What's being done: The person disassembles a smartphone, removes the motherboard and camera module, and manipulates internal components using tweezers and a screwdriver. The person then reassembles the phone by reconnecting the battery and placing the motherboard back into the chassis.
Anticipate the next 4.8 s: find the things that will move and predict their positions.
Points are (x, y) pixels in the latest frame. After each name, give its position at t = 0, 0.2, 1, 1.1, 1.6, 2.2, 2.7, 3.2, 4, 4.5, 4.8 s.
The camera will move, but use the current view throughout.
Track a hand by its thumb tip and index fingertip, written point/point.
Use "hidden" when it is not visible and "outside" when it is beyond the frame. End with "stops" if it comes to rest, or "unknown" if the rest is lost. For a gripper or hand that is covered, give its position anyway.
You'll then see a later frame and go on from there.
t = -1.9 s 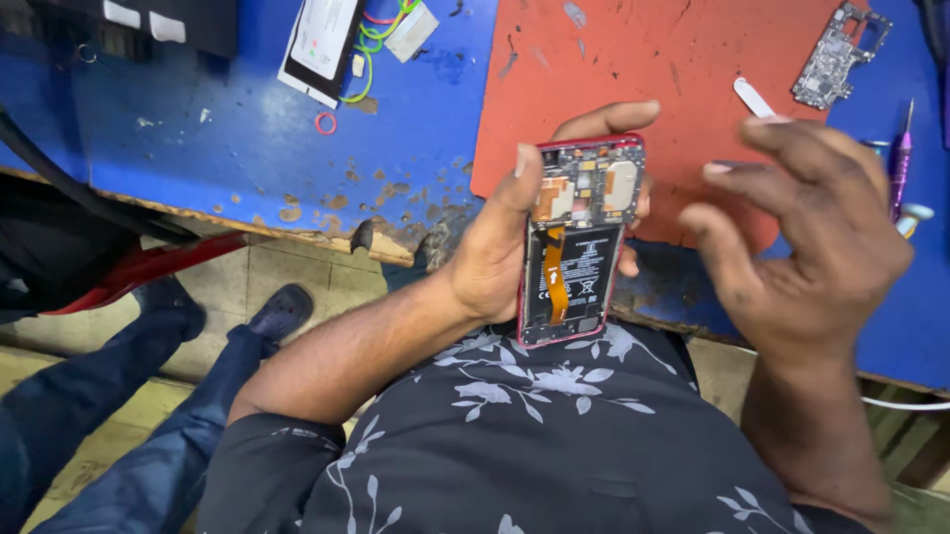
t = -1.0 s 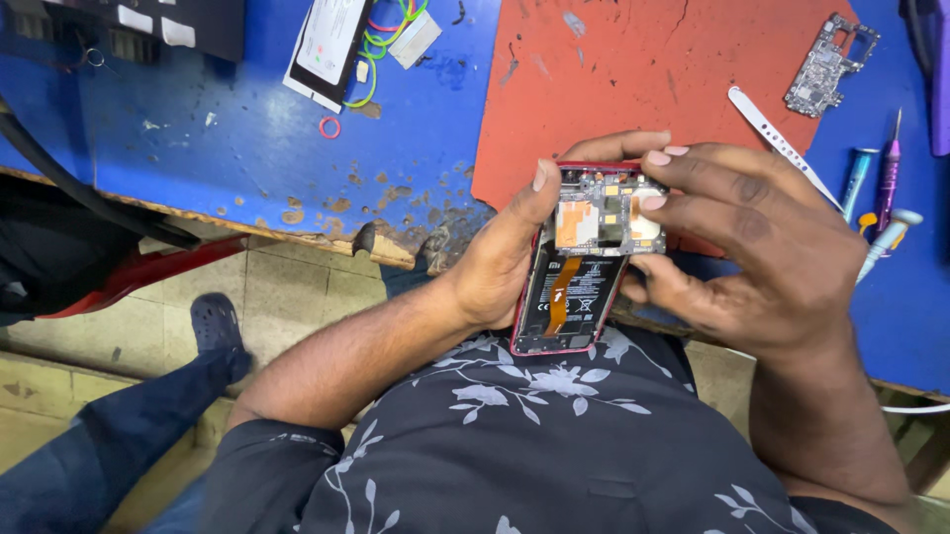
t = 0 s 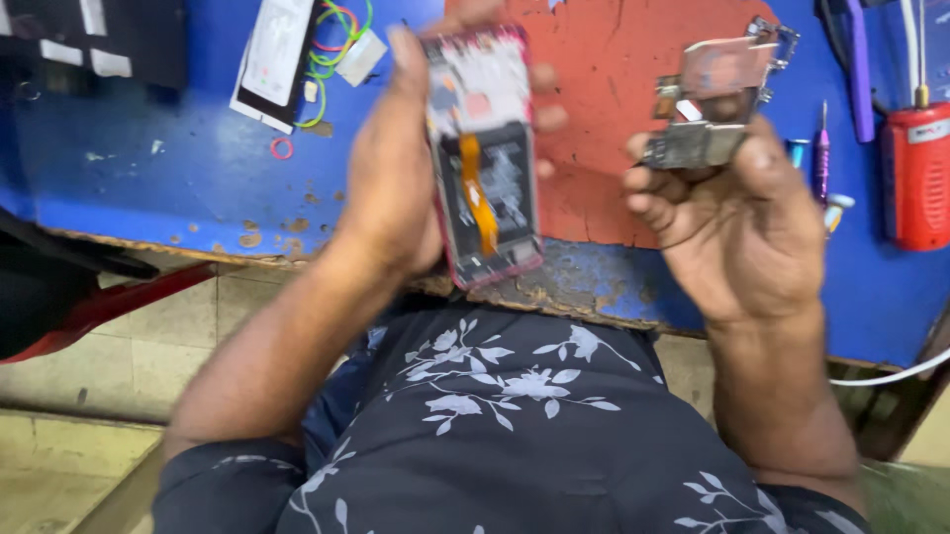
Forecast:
opened red smartphone: (484, 157) (473, 98) (477, 96) (481, 92) (453, 105) stops
phone motherboard with copper shield: (710, 107) (677, 131) (643, 161) (641, 163) (624, 180) (608, 208) (610, 199) (616, 197) (611, 201) stops
small scalpel blade: hidden hidden (693, 155) (693, 155) (693, 155) (671, 148) (658, 181) (645, 212) (629, 200) (623, 202) (616, 205)
left hand: (390, 30)/(497, 32) (468, 20)/outside (479, 96)/(468, 11) (491, 108)/(473, 12) (605, 240)/(627, 113) (577, 256)/(638, 140) (580, 253)/(608, 149) (580, 254)/(601, 151) (590, 254)/(603, 151) (586, 254)/(613, 147) (589, 253)/(612, 155)
right hand: (767, 148)/(713, 131) (734, 169)/(682, 154) (689, 203)/(645, 162) (682, 207)/(643, 165) (651, 221)/(617, 182) (719, 181)/(709, 156) (711, 187)/(727, 190) (663, 211)/(668, 213) (635, 210)/(639, 206) (630, 217)/(638, 210) (627, 214)/(629, 215)

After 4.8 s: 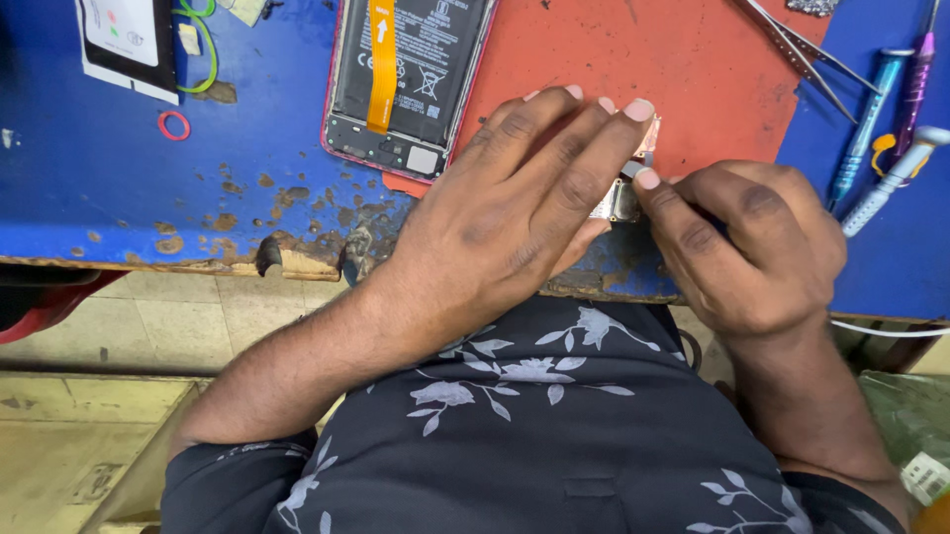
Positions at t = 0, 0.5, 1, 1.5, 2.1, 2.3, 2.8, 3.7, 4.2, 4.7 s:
phone motherboard with copper shield: (626, 178) (623, 178) (622, 190) (609, 135) (597, 162) (596, 161) (598, 160) (615, 153) (610, 160) (618, 168)
small scalpel blade: (634, 171) (630, 167) (706, 146) hidden hidden hidden hidden hidden hidden (721, 157)
left hand: (599, 228)/(633, 113) (595, 232)/(631, 112) (598, 214)/(630, 114) (592, 218)/(613, 151) (572, 233)/(584, 198) (572, 235)/(583, 199) (574, 231)/(579, 196) (565, 229)/(582, 193) (570, 245)/(589, 190) (565, 231)/(583, 192)
right hand: (647, 177)/(650, 182) (647, 175)/(646, 172) (721, 158)/(728, 160) (616, 165)/(635, 140) (611, 165)/(635, 141) (615, 156)/(641, 141) (625, 149)/(635, 134) (627, 153)/(643, 139) (631, 144)/(650, 128) (790, 122)/(799, 124)

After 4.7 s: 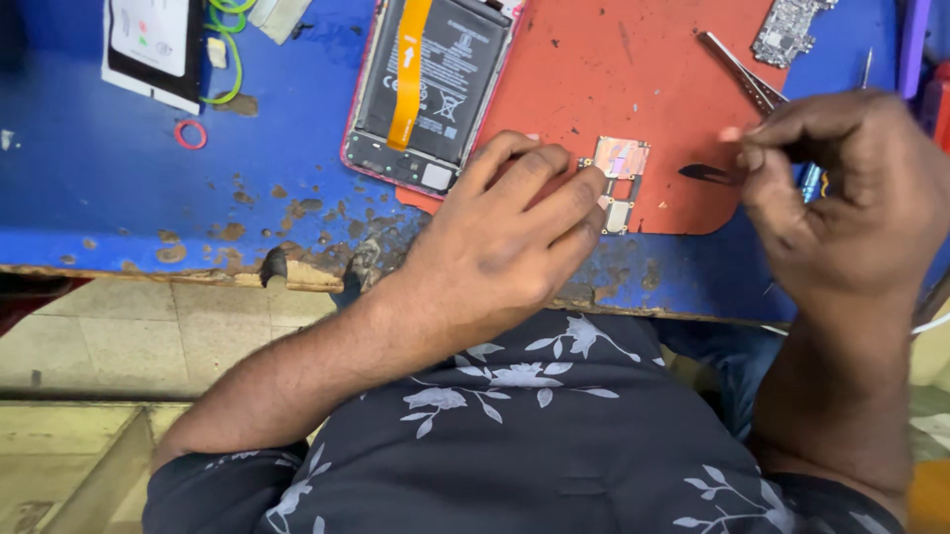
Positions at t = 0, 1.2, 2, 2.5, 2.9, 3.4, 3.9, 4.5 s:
phone motherboard with copper shield: (616, 184) (622, 185) (623, 190) (625, 190) (624, 190) (603, 188) (603, 210) (611, 192)
small scalpel blade: (710, 175) (699, 167) (625, 199) (627, 198) (702, 163) (690, 179) (667, 196) (628, 216)
small pink thermal pad piece: (730, 135) (736, 87) stops
left hand: (564, 242)/(582, 206) (616, 255)/(611, 162) (624, 248)/(623, 165) (622, 247)/(620, 165) (603, 247)/(621, 162) (555, 235)/(601, 150) (568, 215)/(625, 159) (561, 207)/(614, 144)
right hand: (772, 144)/(781, 147) (701, 189)/(731, 210) (636, 220)/(640, 210) (625, 225)/(635, 207) (716, 197)/(726, 189) (716, 202)/(726, 190) (680, 205)/(698, 192) (649, 235)/(646, 218)

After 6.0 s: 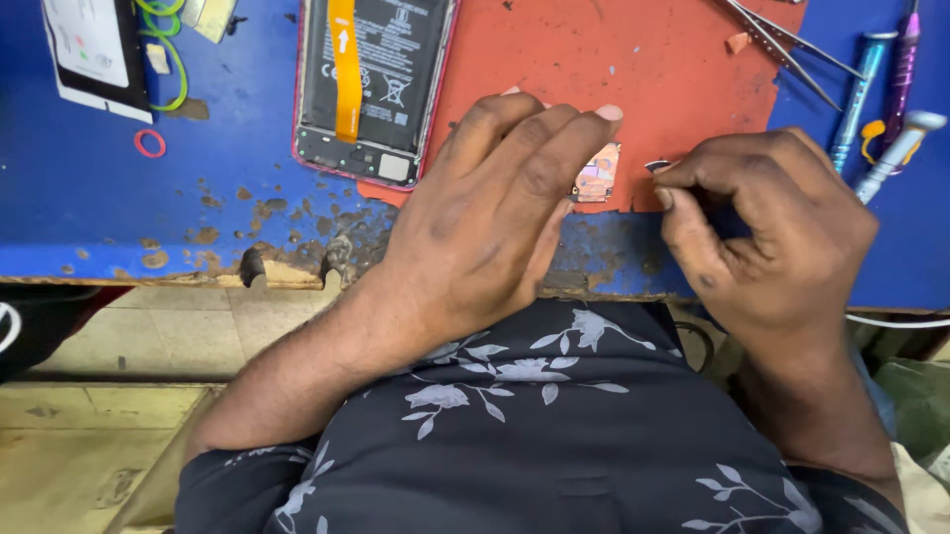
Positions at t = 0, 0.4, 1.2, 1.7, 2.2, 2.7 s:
phone motherboard with copper shield: (595, 172) (574, 192) (491, 167) (570, 181) (546, 209) (541, 204)
left hand: (548, 195)/(592, 117) (544, 194)/(579, 117) (516, 192)/(528, 127) (523, 195)/(567, 103) (533, 194)/(554, 89) (526, 202)/(535, 77)
right hand: (673, 183)/(683, 181) (608, 199)/(628, 166) (599, 164)/(613, 130) (652, 181)/(664, 158) (589, 186)/(597, 130) (594, 196)/(603, 143)

